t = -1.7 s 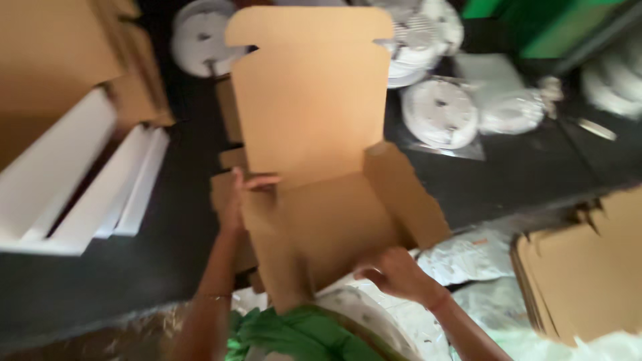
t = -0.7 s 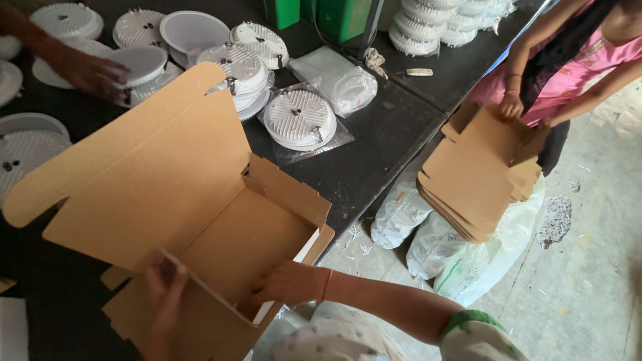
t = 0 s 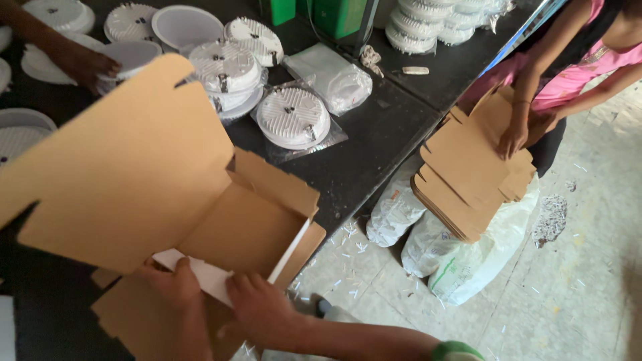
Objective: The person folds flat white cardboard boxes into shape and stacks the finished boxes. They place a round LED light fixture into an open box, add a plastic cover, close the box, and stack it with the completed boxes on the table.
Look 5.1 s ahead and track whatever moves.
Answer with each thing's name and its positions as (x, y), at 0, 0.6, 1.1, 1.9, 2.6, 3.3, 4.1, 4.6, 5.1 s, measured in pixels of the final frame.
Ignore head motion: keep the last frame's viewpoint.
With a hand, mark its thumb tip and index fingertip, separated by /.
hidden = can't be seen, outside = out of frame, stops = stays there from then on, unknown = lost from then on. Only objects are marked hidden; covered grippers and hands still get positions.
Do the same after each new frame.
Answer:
white folding cardboard box: (226, 231) (236, 209) (234, 216) (236, 214) (241, 220) (241, 209) (236, 200) stops
left hand: (183, 257)/(153, 251) (262, 284)/(244, 252) (260, 273)/(259, 267) (234, 271)/(223, 262) (216, 283)/(219, 286) (254, 276)/(246, 266) (241, 248)/(235, 231) (256, 250)/(247, 240) (261, 248)/(256, 246)
right hand: (232, 323)/(234, 282) (268, 276)/(255, 249) (298, 236)/(290, 235) (266, 268)/(265, 261) (300, 232)/(292, 226) (305, 226)/(282, 226) (282, 209)/(260, 200) (280, 234)/(266, 217) (281, 232)/(280, 224)

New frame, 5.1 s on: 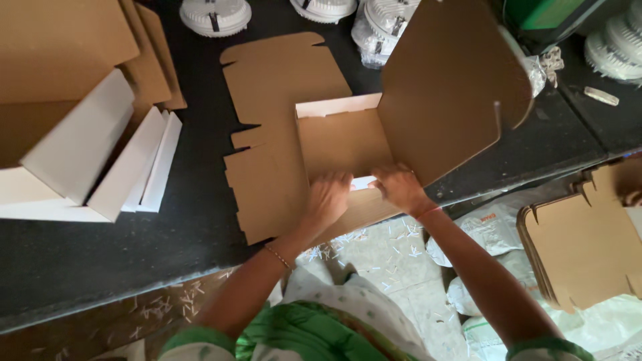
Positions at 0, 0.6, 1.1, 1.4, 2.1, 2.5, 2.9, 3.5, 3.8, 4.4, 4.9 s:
white folding cardboard box: (349, 140) (308, 157) (323, 154) (329, 145) (329, 145) (326, 129) (329, 139) (332, 163) (331, 155) (319, 92) (323, 93)
round white LED light in plastic bag: (443, 85) (443, 85) (443, 84) (444, 91) (334, 155) (333, 157) (333, 157) hidden hidden hidden hidden
left hand: (349, 189)/(346, 185) (353, 220)/(356, 186) (334, 214)/(352, 196) (350, 196)/(348, 179) (268, 160)/(250, 141) (257, 55)/(235, 47) (276, 113)/(258, 83) (313, 224)/(297, 184) (309, 205)/(288, 164) (250, 66)/(251, 66) (246, 42)/(251, 41)
right hand: (372, 185)/(375, 178) (390, 140)/(399, 118) (442, 121)/(441, 99) (440, 129)/(439, 108) (349, 192)/(339, 164) (373, 44)/(385, 36) (385, 99)/(386, 61) (392, 198)/(383, 158) (394, 183)/(386, 149) (399, 48)/(392, 44) (393, 45)/(390, 53)

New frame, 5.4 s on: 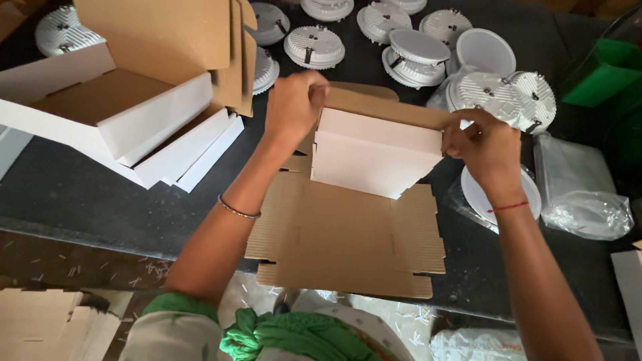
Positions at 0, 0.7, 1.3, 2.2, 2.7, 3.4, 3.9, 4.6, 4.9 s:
white folding cardboard box: (373, 148) (375, 145) (383, 165) (228, 263) (11, 287) outside outside outside outside
nested stack of open white boxes: (130, 110) (130, 110) (130, 110) (130, 110) (130, 110) (137, 104) (143, 88) (170, 84) (170, 98)
left hand: (322, 88)/(324, 85) (317, 103)/(319, 100) (313, 169)/(313, 158) (101, 294)/(92, 285) (9, 313)/(43, 286) (50, 219)/outside (78, 203)/(46, 175) (116, 183)/(65, 157) (111, 183)/(63, 155)
right hand: (455, 127)/(453, 122) (449, 139)/(450, 124) (464, 169)/(448, 182) (290, 226)/(283, 233) (169, 246)/(175, 256) (187, 192)/(207, 184) (193, 172)/(208, 166) (208, 163)/(222, 157) (216, 190)/(224, 180)

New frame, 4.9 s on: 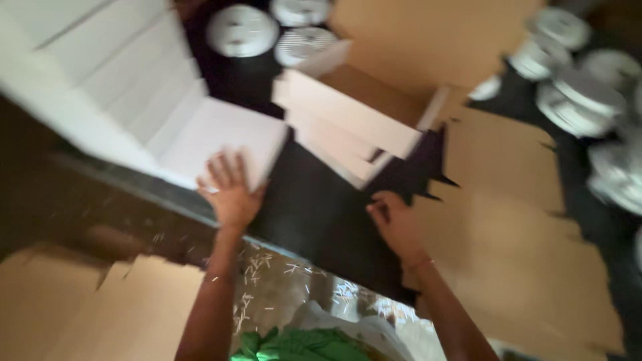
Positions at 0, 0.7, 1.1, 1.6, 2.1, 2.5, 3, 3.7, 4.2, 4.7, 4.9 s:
white folding cardboard box: (226, 142) (387, 196) stops
white folding cardboard box: (507, 241) (502, 257) (517, 257) (505, 256) (522, 259) (514, 253) (500, 249) (495, 251) (493, 251) (514, 256) (511, 254)
left hand: (264, 180)/(235, 148) (398, 270)/(385, 250) (400, 264)/(378, 242) (382, 258)/(370, 242) (410, 267)/(413, 255) (457, 301)/(459, 270) (452, 225)/(443, 221) (472, 227)/(473, 211) (476, 176)/(474, 185) (404, 289)/(403, 291) outside/(460, 339)
right hand: (371, 209)/(377, 199) (570, 322)/(592, 315) (529, 347)/(547, 323) (585, 327)/(606, 314) (589, 328)/(579, 318) (552, 329)/(554, 312) (562, 267)/(552, 262) (527, 247)/(536, 236) (576, 218)/(558, 217) outside outside

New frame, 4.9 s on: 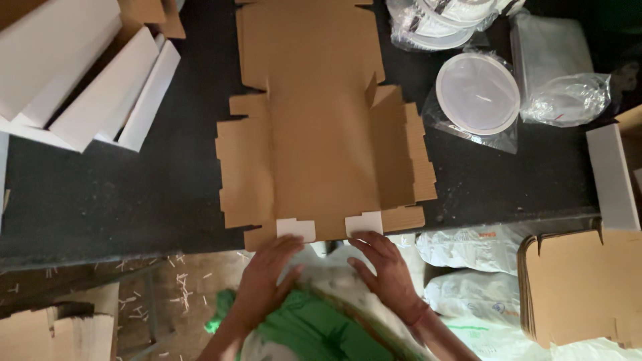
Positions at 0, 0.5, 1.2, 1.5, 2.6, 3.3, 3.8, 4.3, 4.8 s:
white folding cardboard box: (323, 145) (324, 152) (326, 145) (322, 161) (331, 155) (347, 133) (358, 136) (317, 128) (318, 122)
left hand: (298, 270)/(299, 247) (293, 241)/(291, 212) (247, 71)/(276, 85) (228, 102)/(262, 113) (294, 143)/(276, 130) (337, 225)/(328, 192) (316, 177)/(314, 172) (335, 198)/(327, 181) (291, 192)/(294, 178)
right hand: (355, 264)/(355, 245) (342, 250)/(332, 226) (353, 217)/(344, 211) (349, 230)/(339, 227) (343, 233)/(339, 221) (359, 217)/(356, 200) (347, 207)/(344, 190) (406, 166)/(393, 149) (382, 196)/(368, 175)

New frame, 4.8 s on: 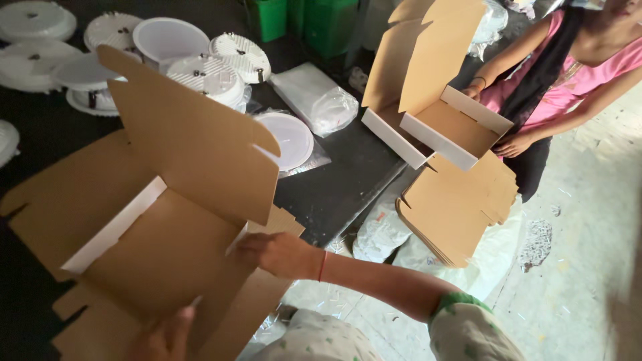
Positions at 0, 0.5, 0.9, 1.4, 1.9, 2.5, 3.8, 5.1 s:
white folding cardboard box: (171, 241) (173, 242) (173, 246) (167, 243) (160, 242) (171, 248) (181, 229) (199, 245)
round white LED light in plastic bag: (286, 140) (286, 140) (286, 140) (286, 140) (286, 140) (286, 140) (187, 241) hidden
left hand: (188, 319)/(185, 303) (237, 328)/(196, 300) (200, 313)/(191, 306) (196, 306)/(179, 299) (176, 295)/(164, 275) (204, 289)/(197, 302) (99, 289)/(69, 278) (150, 299)/(152, 282)
right hand: (260, 260)/(236, 253) (259, 261)/(233, 251) (248, 254)/(246, 256) (240, 247)/(233, 249) (200, 236)/(189, 235) (220, 268)/(216, 250) (241, 223)/(235, 209) (260, 220)/(243, 214)

